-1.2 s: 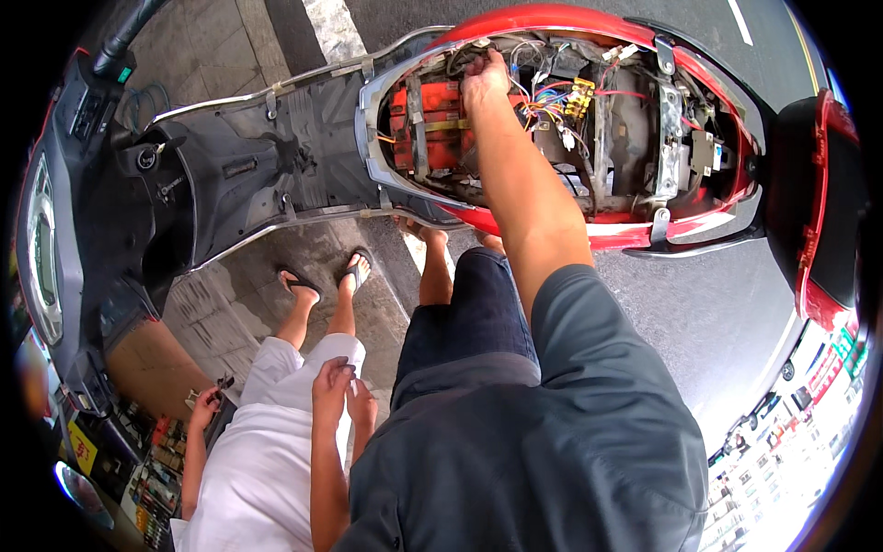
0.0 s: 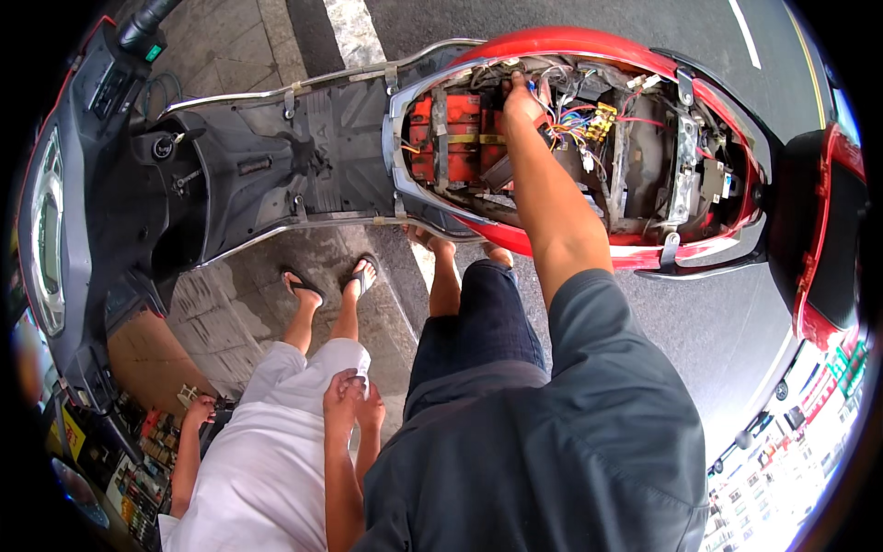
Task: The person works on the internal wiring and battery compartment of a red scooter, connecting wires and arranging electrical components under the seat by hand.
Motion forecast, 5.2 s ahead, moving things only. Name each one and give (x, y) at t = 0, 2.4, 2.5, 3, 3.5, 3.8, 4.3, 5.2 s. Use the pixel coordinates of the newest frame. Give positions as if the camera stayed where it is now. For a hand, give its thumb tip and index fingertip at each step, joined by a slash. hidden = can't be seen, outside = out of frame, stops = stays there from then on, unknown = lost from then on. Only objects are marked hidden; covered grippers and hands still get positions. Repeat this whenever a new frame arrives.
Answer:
left hand: (357, 381)/(355, 371) (392, 395)/(393, 399) (395, 423)/(407, 420) (441, 441)/(436, 437) (404, 462)/(402, 456) (424, 442)/(422, 434) (414, 461)/(417, 456) (244, 437)/(245, 433)
right hand: (515, 73)/(523, 75) (429, 446)/(415, 432) (436, 457)/(418, 442) (603, 279)/(607, 276) (412, 396)/(411, 379) (445, 331)/(447, 307) (352, 377)/(353, 371) (259, 353)/(267, 350)

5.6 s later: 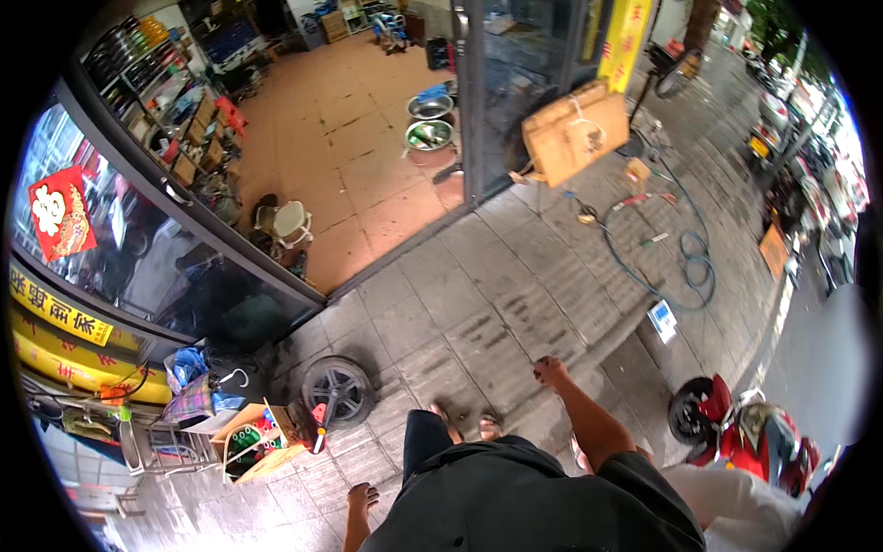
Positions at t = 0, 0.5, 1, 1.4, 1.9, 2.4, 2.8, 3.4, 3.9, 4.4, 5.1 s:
left hand: (366, 484)/(368, 483) (317, 333)/(320, 334) (326, 272)/(331, 279) (317, 230)/(320, 235) (332, 194)/(334, 197) (346, 137)/(347, 142) (367, 94)/(368, 97) (414, 76)/(415, 79) (416, 76)/(415, 80) (439, 68)/(437, 70) (495, 24)/(498, 27)
right hand: (534, 364)/(534, 367) (498, 316)/(497, 323) (469, 231)/(469, 238) (463, 197)/(463, 203) (453, 197)/(454, 201) (450, 110)/(452, 114) (439, 154)/(441, 158) (472, 106)/(472, 109) (433, 120)/(431, 124) (425, 97)/(424, 102) (378, 117)/(377, 118)

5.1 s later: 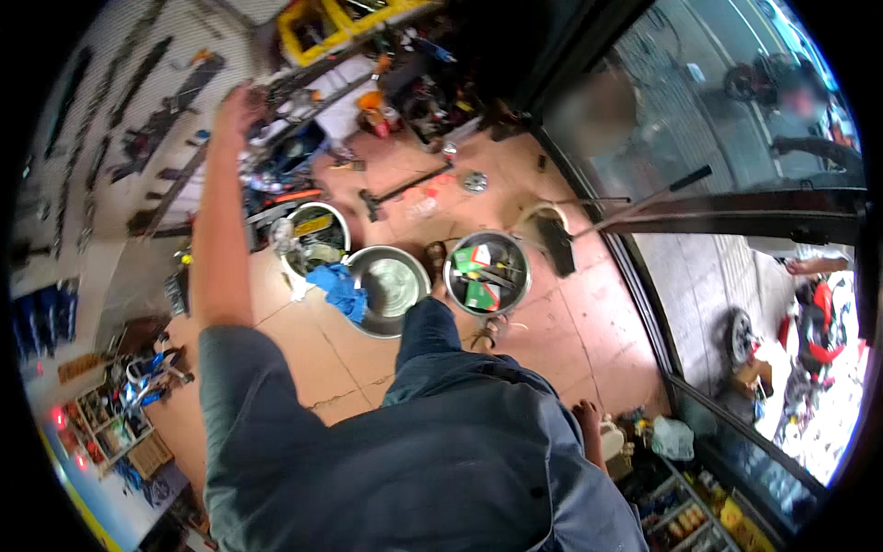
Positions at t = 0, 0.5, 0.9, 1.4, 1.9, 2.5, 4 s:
left hand: (253, 95)/(260, 94) (362, 297)/(361, 299) (405, 299)/(404, 297) (409, 332)/(412, 326) (415, 314)/(415, 309) (469, 317)/(466, 312) (771, 455)/(778, 446)
right hand: (581, 399)/(576, 400) (564, 386)/(557, 386) (568, 401)/(563, 398) (564, 445)/(555, 446) (568, 410)/(561, 407) (530, 439)/(524, 438) (604, 456)/(600, 455)

